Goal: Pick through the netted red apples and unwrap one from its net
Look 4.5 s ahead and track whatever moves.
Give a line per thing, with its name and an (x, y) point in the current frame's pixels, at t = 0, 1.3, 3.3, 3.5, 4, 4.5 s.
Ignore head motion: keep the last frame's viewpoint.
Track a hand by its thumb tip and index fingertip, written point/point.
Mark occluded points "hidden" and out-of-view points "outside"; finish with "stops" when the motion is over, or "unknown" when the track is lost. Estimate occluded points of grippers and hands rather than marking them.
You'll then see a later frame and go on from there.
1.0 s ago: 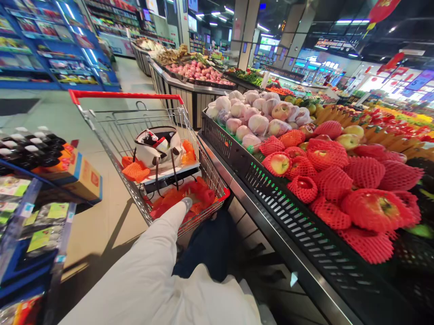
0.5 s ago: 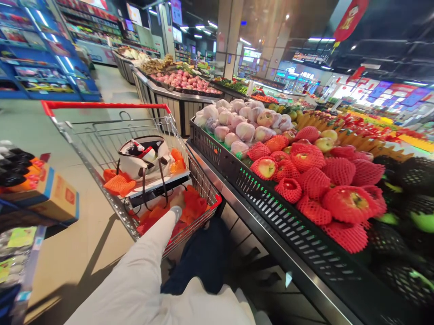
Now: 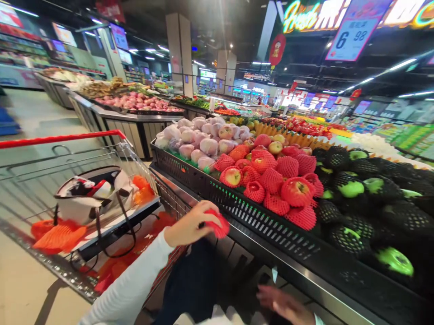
red foam fruit net: (217, 224) (267, 278) (311, 157) (318, 158) (287, 166) (288, 160)
red apple: hidden hidden (256, 145) (257, 136) (288, 142) (289, 145)
left hand: (213, 227)/(217, 230) (258, 266)/(250, 265) (266, 155)/(261, 146) (266, 137)/(257, 130) (295, 139)/(288, 138) unknown

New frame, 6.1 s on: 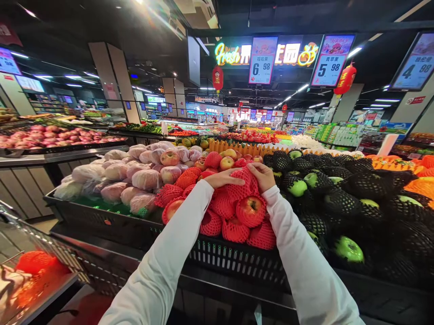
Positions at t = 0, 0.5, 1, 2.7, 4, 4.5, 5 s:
red foam fruit net: (241, 181) (240, 174) (243, 177) (243, 169) (242, 168) (247, 165) (253, 167)
red apple: (241, 181) (240, 174) (243, 177) (243, 169) (243, 168) (248, 165) (254, 167)
left hand: (244, 183)/(249, 173) (239, 155)/(245, 161) (243, 162)/(248, 167) unknown
right hand: (247, 165)/(248, 167) (241, 174)/(244, 159) (249, 165)/(250, 164) (234, 179)/(243, 162) (235, 182)/(246, 162) unknown

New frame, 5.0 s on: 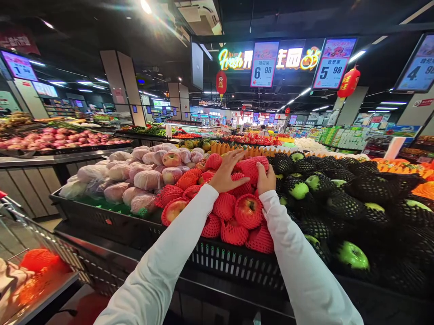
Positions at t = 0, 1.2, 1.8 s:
bunch of crumpled red foam nets: hidden (204, 166) (218, 183)
left hand: (249, 177)/(248, 153) (212, 172)/(199, 161) (221, 178)/(224, 179)
right hand: (257, 163)/(257, 165) (243, 167)/(254, 157) (238, 168)/(246, 158)

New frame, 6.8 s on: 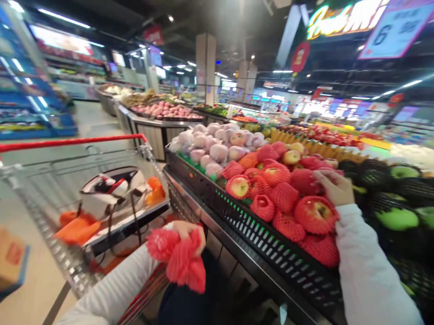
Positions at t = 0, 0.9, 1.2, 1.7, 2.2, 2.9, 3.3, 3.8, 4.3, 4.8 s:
red foam fruit net: (317, 168) (357, 175) (365, 176) (333, 175) hidden hidden hidden hidden hidden hidden
red apple: (317, 168) (357, 175) (367, 177) (335, 175) hidden hidden hidden hidden hidden hidden
yellow-red apple: (292, 158) (292, 158) (292, 158) (292, 158) (297, 152) (303, 151) (320, 150) (340, 187) (334, 189) (327, 169)
red foam fruit net: hidden hidden hidden hidden (331, 175) (341, 176) (342, 179) (373, 183) (374, 182) (361, 186)
left hand: (195, 256)/(204, 249) (287, 142)/(280, 146) (295, 157)/(292, 155) (291, 167)/(294, 153) (297, 161)/(302, 156) (308, 156)/(308, 140) (325, 145)/(318, 145) (341, 192)/(356, 179) (331, 190)/(350, 183) (333, 170)/(335, 166)
right hand: (313, 172)/(315, 174) (357, 178)/(382, 169) (366, 175)/(371, 171) (342, 179)/(345, 168) (321, 179)/(326, 176) (340, 176)/(343, 177) (347, 177)/(343, 178) (372, 187)/(390, 181) (371, 179)/(378, 182) (354, 180)/(364, 181)

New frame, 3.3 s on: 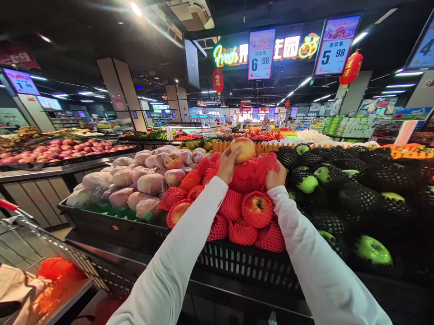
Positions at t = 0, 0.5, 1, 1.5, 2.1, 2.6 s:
yellow-red apple: (243, 150) (264, 176) (261, 179) (252, 164) (263, 180) (248, 157)
red foam fruit net: (266, 168) (284, 164) (284, 163) (280, 168) (279, 165) (265, 166)
left hand: (241, 146)/(239, 146) (263, 181)/(271, 166) (256, 182)/(269, 170) (253, 164)/(257, 159) (261, 181)/(267, 173) (251, 155)/(247, 154)
right hand: (268, 165)/(266, 167) (284, 167)/(292, 159) (281, 161)/(286, 162) (274, 166)/(280, 164) (273, 164)/(276, 163) (259, 163)/(262, 162)

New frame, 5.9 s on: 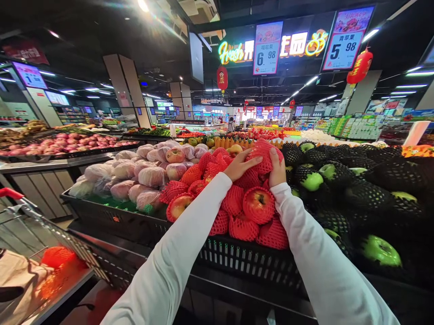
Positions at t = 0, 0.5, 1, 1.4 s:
yellow-red apple: (262, 157) (230, 143) (234, 152) (243, 151)
red foam fruit net: (263, 156) (232, 140) (239, 154) (245, 151)
left hand: (264, 158)/(263, 157) (238, 148)/(223, 137) (242, 152)/(237, 148) (236, 144)/(242, 138)

